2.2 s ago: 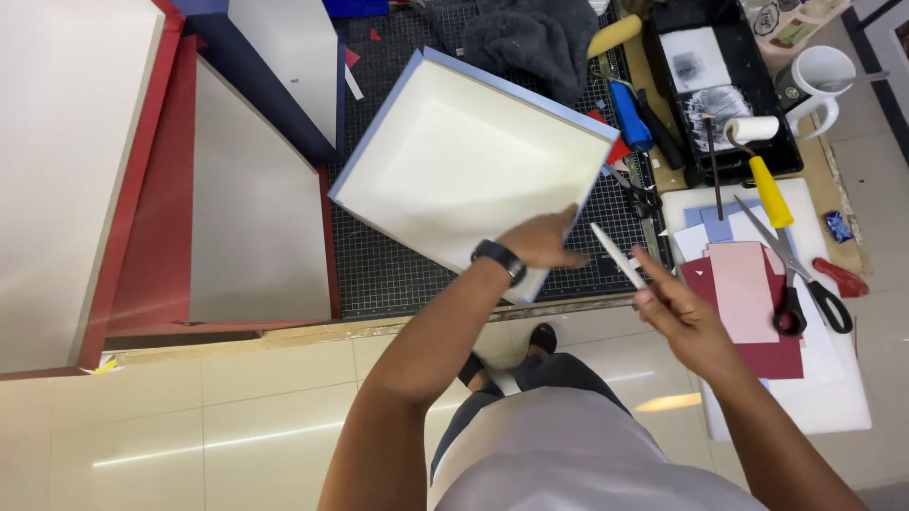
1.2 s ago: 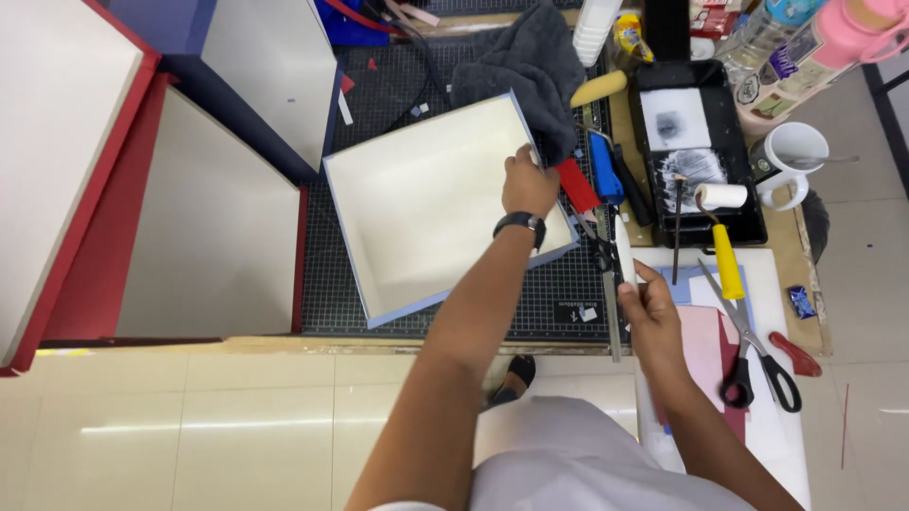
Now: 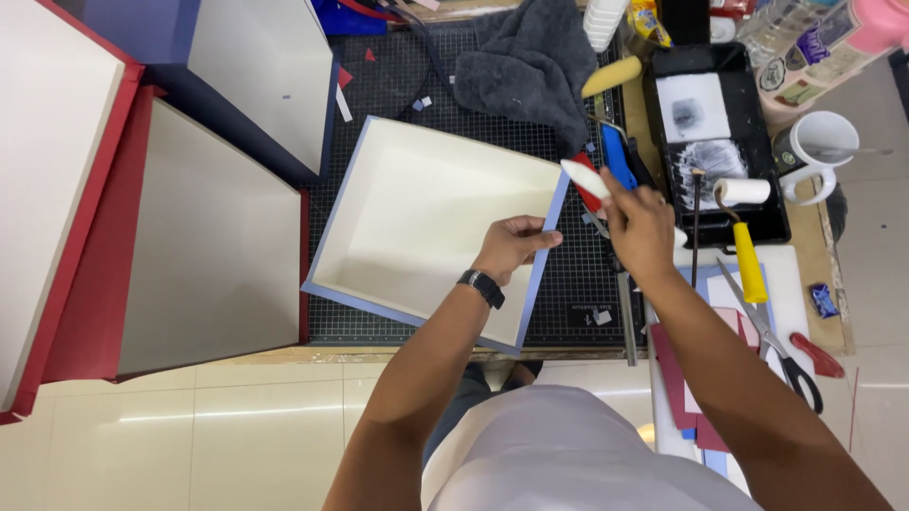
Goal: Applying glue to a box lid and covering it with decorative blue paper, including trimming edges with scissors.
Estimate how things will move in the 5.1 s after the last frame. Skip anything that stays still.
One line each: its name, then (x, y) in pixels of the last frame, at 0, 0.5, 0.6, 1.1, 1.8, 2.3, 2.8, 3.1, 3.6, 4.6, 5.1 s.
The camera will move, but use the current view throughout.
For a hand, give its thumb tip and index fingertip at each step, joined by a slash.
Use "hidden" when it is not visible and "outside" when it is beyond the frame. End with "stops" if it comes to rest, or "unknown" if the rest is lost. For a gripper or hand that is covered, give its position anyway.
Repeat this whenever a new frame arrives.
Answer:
white bone folder: (591, 183) (575, 281) (577, 277) (560, 306) (547, 335) (545, 338) (544, 343) (553, 346) (626, 229) (573, 160) (576, 162)
left hand: (559, 236)/(550, 227) (559, 233)/(553, 224) (553, 226)/(549, 223) (544, 284)/(536, 273) (532, 311)/(518, 310) (536, 311)/(518, 309) (536, 310)/(520, 312) (535, 302)/(521, 305) (566, 236)/(547, 243) (564, 198)/(552, 202) (566, 198)/(556, 202)
right hand: (608, 202)/(603, 173) (596, 297)/(588, 273) (599, 293)/(588, 266) (587, 321)/(573, 300) (577, 348)/(560, 335) (578, 350)/(557, 333) (575, 355)/(557, 342) (581, 355)/(565, 340) (629, 254)/(640, 227) (580, 181)/(582, 157) (588, 188)/(586, 164)

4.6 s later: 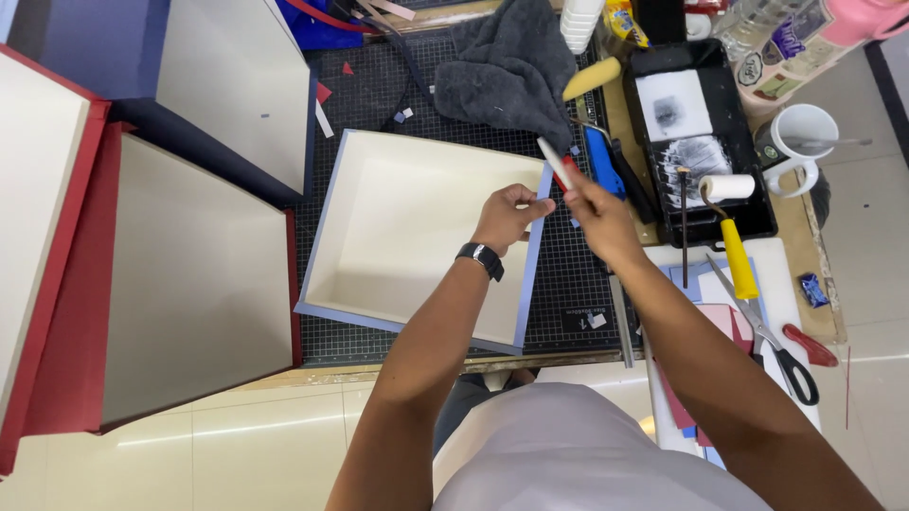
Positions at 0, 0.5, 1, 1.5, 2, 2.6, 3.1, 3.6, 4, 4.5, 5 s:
light blue box lid with white interior: (426, 238) (429, 236) (427, 238) (427, 237) (426, 236) (425, 236) (429, 235) (417, 145) (411, 208) (463, 210) (471, 217)
white bone folder: (557, 166) (559, 168) (562, 166) (590, 146) (557, 176) (583, 159) (618, 241) (660, 252) (667, 259) (679, 271) (695, 287)
small black scissors: (603, 250) (603, 250) (603, 250) (603, 250) (603, 250) (603, 250) (603, 250) (603, 250) (603, 250) (629, 265) (652, 313)
left hand: (550, 203)/(538, 208) (552, 204)/(542, 207) (551, 202)/(538, 202) (550, 201)/(538, 202) (548, 202)/(538, 202) (548, 202)/(538, 203) (556, 287)/(524, 264) (413, 150)/(405, 137) (462, 218)/(446, 196) (574, 215)/(575, 199) (592, 234)/(592, 216)
right hand: (565, 186)/(565, 162) (573, 193)/(570, 169) (583, 183)/(574, 168) (597, 173)/(596, 150) (557, 204)/(561, 184) (587, 186)/(589, 167) (620, 275)/(631, 239) (646, 290)/(658, 262) (608, 264)/(621, 253) (630, 283)/(646, 274) (635, 350)/(620, 358)

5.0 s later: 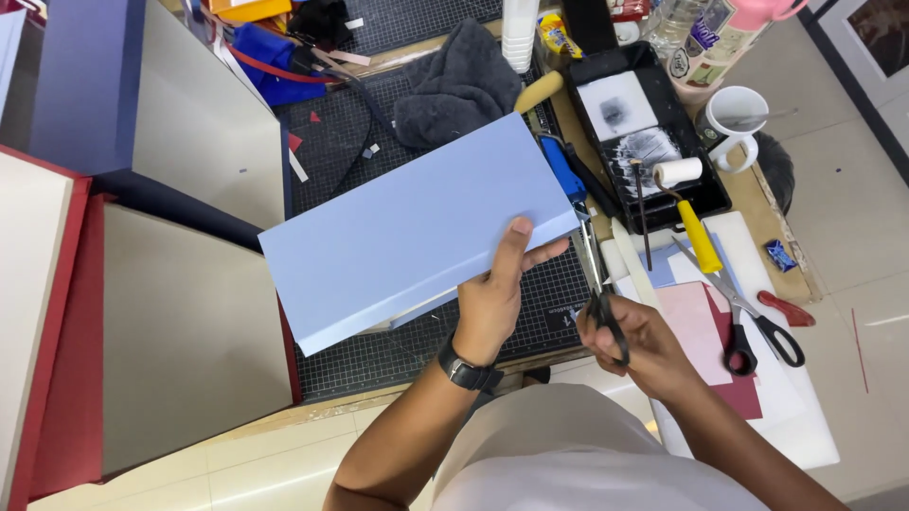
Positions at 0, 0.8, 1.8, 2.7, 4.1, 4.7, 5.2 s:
light blue box lid with white interior: (422, 231) (425, 241) (417, 237) (409, 211) (379, 261) (372, 265) (370, 267)
small black scissors: (601, 295) (606, 302) (618, 303) (590, 211) (377, 395) stops
left hand: (527, 230)/(531, 214) (536, 241)/(534, 214) (521, 232)/(516, 202) (501, 190)/(489, 163) (299, 369)/(281, 338) (291, 369)/(273, 339) (290, 369)/(275, 341)
right hand: (591, 332)/(583, 343) (598, 334)/(596, 355) (605, 335)/(613, 357) (548, 181)/(618, 186) (358, 442)/(382, 445) (347, 433)/(380, 443) (352, 432)/(387, 445)

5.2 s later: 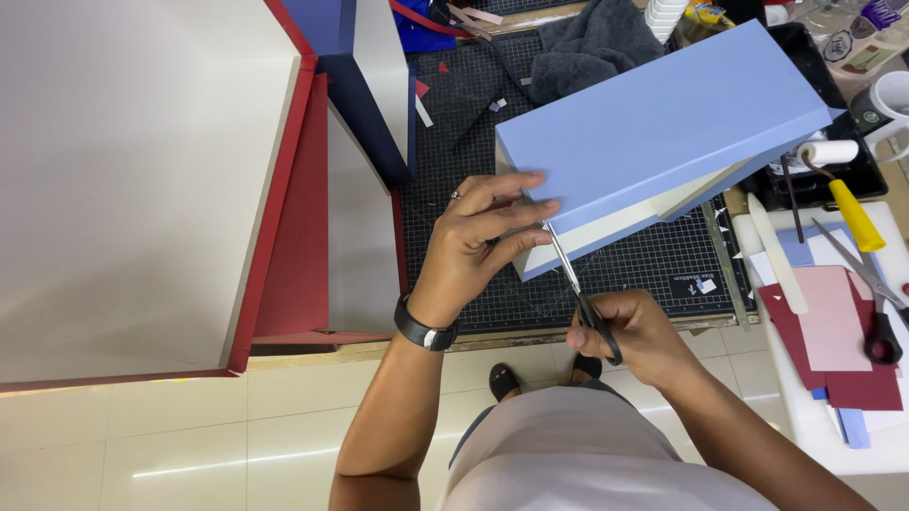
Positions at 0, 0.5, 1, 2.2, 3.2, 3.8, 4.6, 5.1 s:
light blue box lid with white interior: (660, 142) (657, 147) (659, 142) (577, 208) (608, 201) (625, 190) stops
small black scissors: (581, 295) (629, 298) (662, 240) (706, 217) (714, 220) stops
yellow-handled glue roller: (842, 193) (842, 193) (842, 193) (842, 193) (856, 169) (841, 131) (853, 121) (884, 112)
thin dark paintbrush: (793, 199) (793, 199) (793, 199) (793, 199) (793, 199) (793, 199) (840, 180) (879, 194)
left hand: (555, 238)/(557, 203) (540, 240)/(551, 212) (551, 234)/(517, 183) (673, 205)/(690, 161) (730, 188)/(720, 175) (734, 184)/(724, 175) (849, 168)/(854, 172) (856, 169)/(856, 177)
right hand: (558, 331)/(590, 349) (609, 343)/(663, 334) (617, 257)/(667, 251) (723, 212)/(720, 207) (873, 196)/(876, 170) (857, 143)/(852, 126) (885, 125)/(877, 119) outside/(906, 104)

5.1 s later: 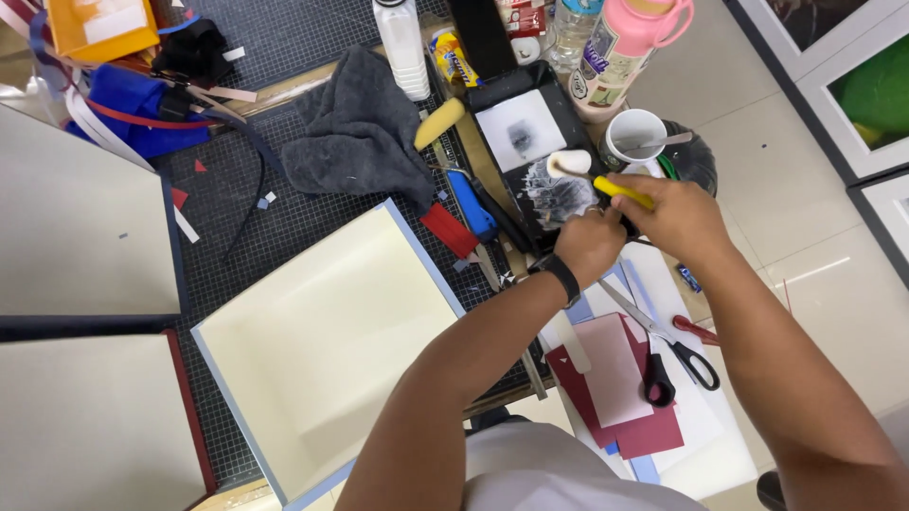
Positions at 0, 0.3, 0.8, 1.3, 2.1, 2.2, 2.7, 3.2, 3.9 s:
light blue box lid with white interior: (330, 348) (330, 348) (330, 348) (338, 348) (344, 348) (344, 346) (352, 341) (350, 341) (343, 341)
yellow-handled glue roller: (599, 183) (565, 180) (555, 170) (421, 332) (390, 270) (387, 264) (392, 260) (389, 234) (407, 246)
thin dark paintbrush: (639, 238) (682, 228) (639, 223) stops
left hand: (605, 226)/(608, 233) (601, 237)/(603, 253) (592, 292)/(590, 299) (364, 180)/(375, 176) (351, 157)/(396, 174) (346, 155)/(393, 172) (336, 149)/(382, 168) (328, 148)/(374, 169) (305, 151)/(365, 170)
right hand: (618, 198)/(610, 180) (575, 194)/(571, 184) (565, 189)/(558, 169) (445, 364)/(437, 344) (406, 302)/(399, 277) (403, 295)/(396, 270) (404, 286)/(397, 265) (403, 256)/(393, 233) (422, 271)/(421, 242)

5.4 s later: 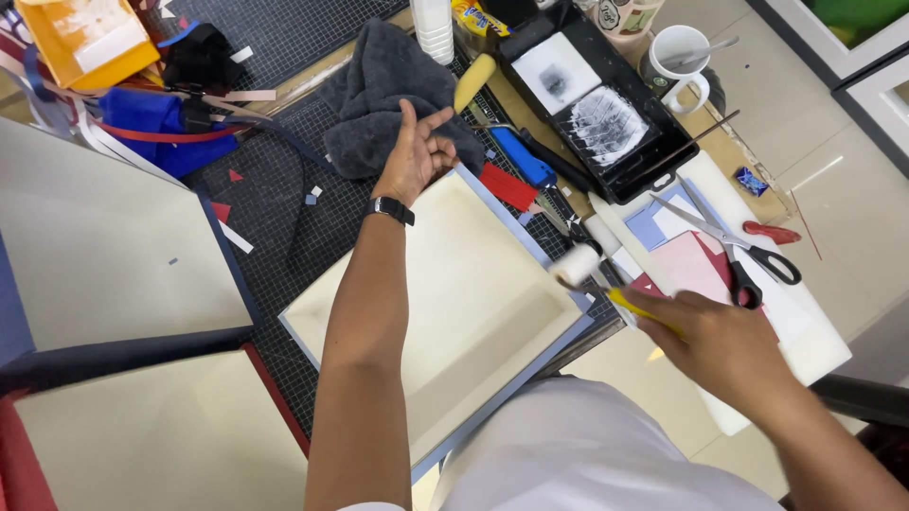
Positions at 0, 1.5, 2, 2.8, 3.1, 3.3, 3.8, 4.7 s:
light blue box lid with white interior: (438, 315) (436, 311) (436, 311) (436, 311) (436, 311) (436, 309) (389, 315) (349, 331)
yellow-handled glue roller: (614, 294) (701, 307) (650, 153) (631, 156) stops
dark gray towel: (391, 102) (391, 102) (400, 103) (389, 110) (384, 122) (385, 126) (465, 92) (466, 288)
left hand: (401, 104)/(453, 111) (579, 190)/(581, 170) (426, 159)/(406, 115) (383, 174)/(352, 118) (546, 359)/(514, 314) (545, 356)/(544, 327) (511, 392)/(516, 364) (463, 452)/(468, 442)
right hand: (647, 324)/(630, 294) (721, 340)/(705, 307) (651, 187)/(645, 164) (473, 138)/(481, 121) (443, 156)/(450, 142) (441, 133)/(443, 127) outside (471, 402)/(439, 386)

